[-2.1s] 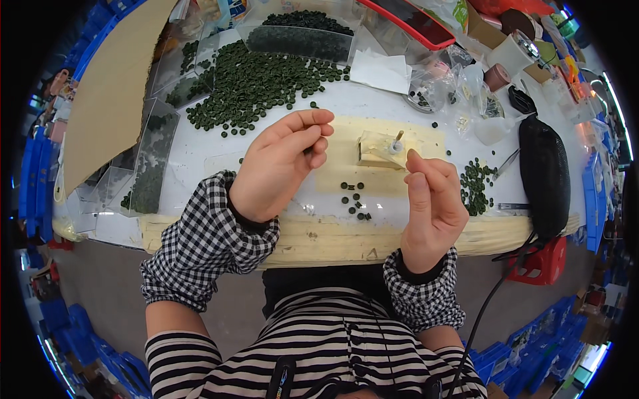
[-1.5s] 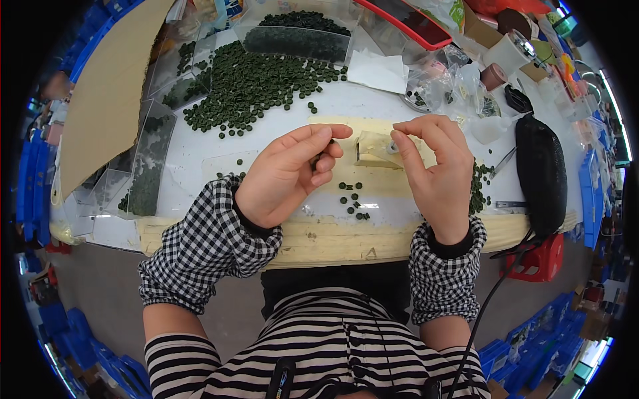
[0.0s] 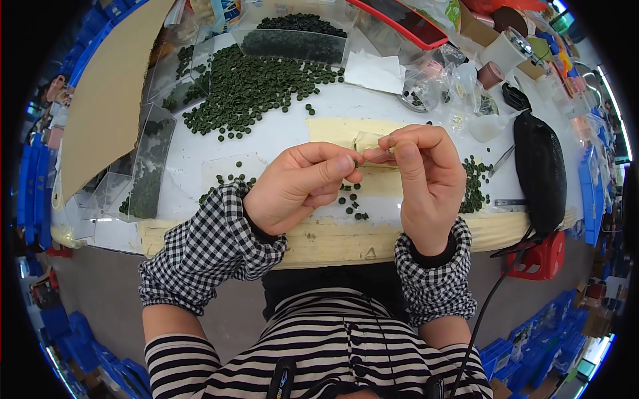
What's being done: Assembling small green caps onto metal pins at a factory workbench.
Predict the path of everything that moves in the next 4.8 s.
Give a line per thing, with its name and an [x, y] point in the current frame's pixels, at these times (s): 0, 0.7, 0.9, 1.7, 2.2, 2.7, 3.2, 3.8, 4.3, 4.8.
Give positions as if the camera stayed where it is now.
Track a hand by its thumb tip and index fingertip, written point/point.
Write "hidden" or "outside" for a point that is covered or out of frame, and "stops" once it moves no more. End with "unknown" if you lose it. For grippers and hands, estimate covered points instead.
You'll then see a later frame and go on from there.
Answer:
thin needle applicator with brown handle: [389, 151] [402, 140] stops
small green cap with pin: hidden hidden hidden [394, 171] [367, 173] [364, 168] stops
left hand: [339, 156]/[358, 159] [335, 158]/[349, 153] [335, 155]/[349, 149] [346, 174]/[352, 162] [351, 181]/[357, 169] [353, 182]/[359, 164] [349, 178]/[356, 157] [345, 179]/[357, 159] stops
right hand: [404, 145]/[395, 139] [422, 138]/[430, 123] [467, 147]/[471, 142] [402, 178]/[408, 171] [371, 182]/[371, 171] [370, 188]/[371, 167] [369, 189]/[369, 165] [367, 193]/[366, 168] stops

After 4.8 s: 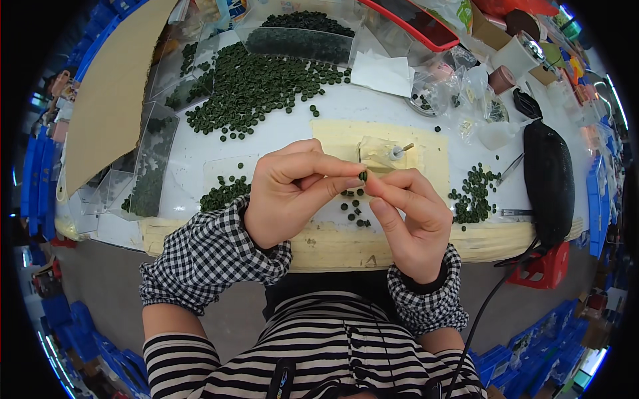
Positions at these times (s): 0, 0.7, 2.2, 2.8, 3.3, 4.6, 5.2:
small green round cap: [361, 177] [361, 178] [364, 175] [363, 179] [364, 182] [331, 199] [331, 199]
small green cap with pin: [364, 177] [364, 178] [368, 175] [366, 179] [367, 182] [331, 199] [331, 199]

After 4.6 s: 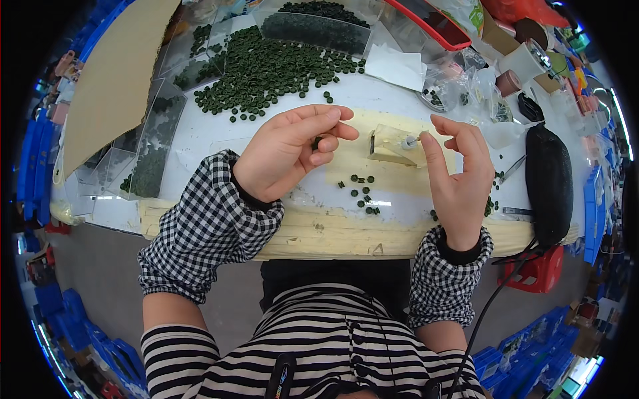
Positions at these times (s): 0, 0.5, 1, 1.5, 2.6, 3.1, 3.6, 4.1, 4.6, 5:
small green round cap: [341, 185] [341, 185] [344, 184] [352, 173] [362, 170] [351, 137] [347, 133] [346, 138] [361, 203] [351, 195]
small green cap with pin: [341, 185] [341, 185] [344, 184] [354, 173] [363, 170] [352, 137] [348, 133] [347, 138] [361, 203] [351, 195]
left hand: [329, 110]/[350, 116] [322, 180]/[336, 162] [334, 190]/[347, 180] [343, 181]/[357, 164] [350, 161]/[365, 172] [340, 132]/[355, 144] [336, 127]/[349, 140] [337, 131]/[346, 143] [346, 205]/[350, 199] [343, 149]/[348, 144]
right hand: [429, 138]/[437, 124] [447, 139]/[451, 132] [451, 141]/[454, 134] [453, 142]/[456, 135] unknown

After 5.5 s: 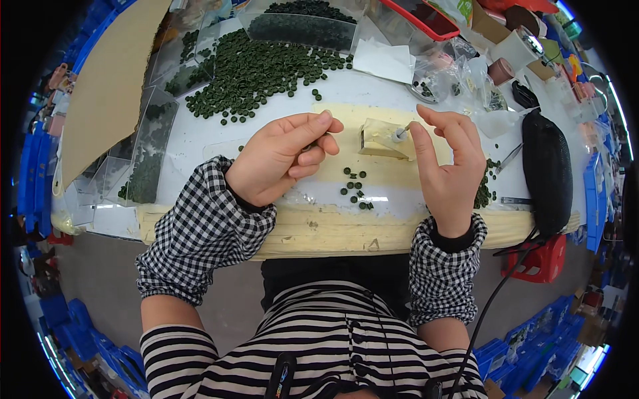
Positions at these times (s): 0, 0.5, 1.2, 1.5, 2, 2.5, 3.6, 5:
thin needle applicator with brown handle: [406, 129] [407, 129] [408, 129] [436, 145] [387, 144] [426, 130] [407, 125] [407, 125]
small green round cap: hidden hidden [348, 136] [358, 153] [361, 160] [360, 158] [352, 148] [365, 163]
left hand: [320, 120]/[344, 127] [333, 133]/[350, 131] [334, 130]/[356, 129] [345, 144]/[363, 151] [349, 149]/[363, 160] [348, 148]/[364, 155] [339, 146]/[353, 144] [349, 162]/[359, 162]
right hand: [418, 129]/[424, 115] [411, 127]/[414, 117] [412, 136]/[415, 127] [434, 139]/[441, 133] [401, 138]/[393, 140] [431, 125]/[434, 129] [461, 166]/[465, 168] [376, 169]/[373, 161]

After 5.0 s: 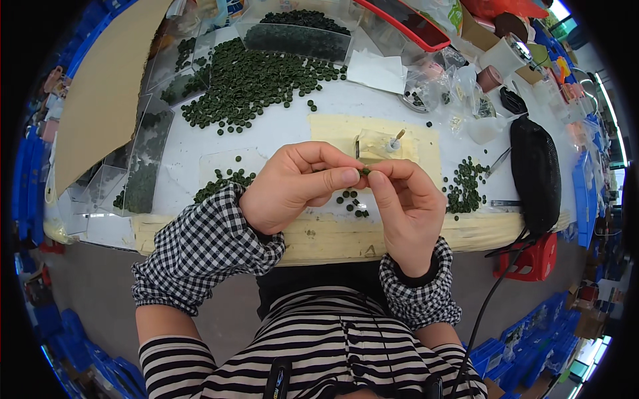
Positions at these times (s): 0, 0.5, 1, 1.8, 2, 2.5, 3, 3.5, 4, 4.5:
left hand: [345, 171]/[354, 172] [343, 169]/[353, 167] [346, 172]/[354, 160] [344, 176]/[354, 156] [342, 176]/[354, 158] [343, 176]/[352, 160] [343, 174]/[351, 156] [343, 176]/[352, 159] [344, 181]/[352, 165] [345, 183]/[354, 167]
right hand: [371, 178]/[368, 171] [364, 180]/[368, 169] [364, 185]/[366, 164] [365, 187]/[368, 163] [362, 188]/[364, 164] [360, 190]/[360, 166] [362, 188]/[364, 164] [360, 190]/[361, 168] [362, 195]/[361, 170] [364, 195]/[360, 172]

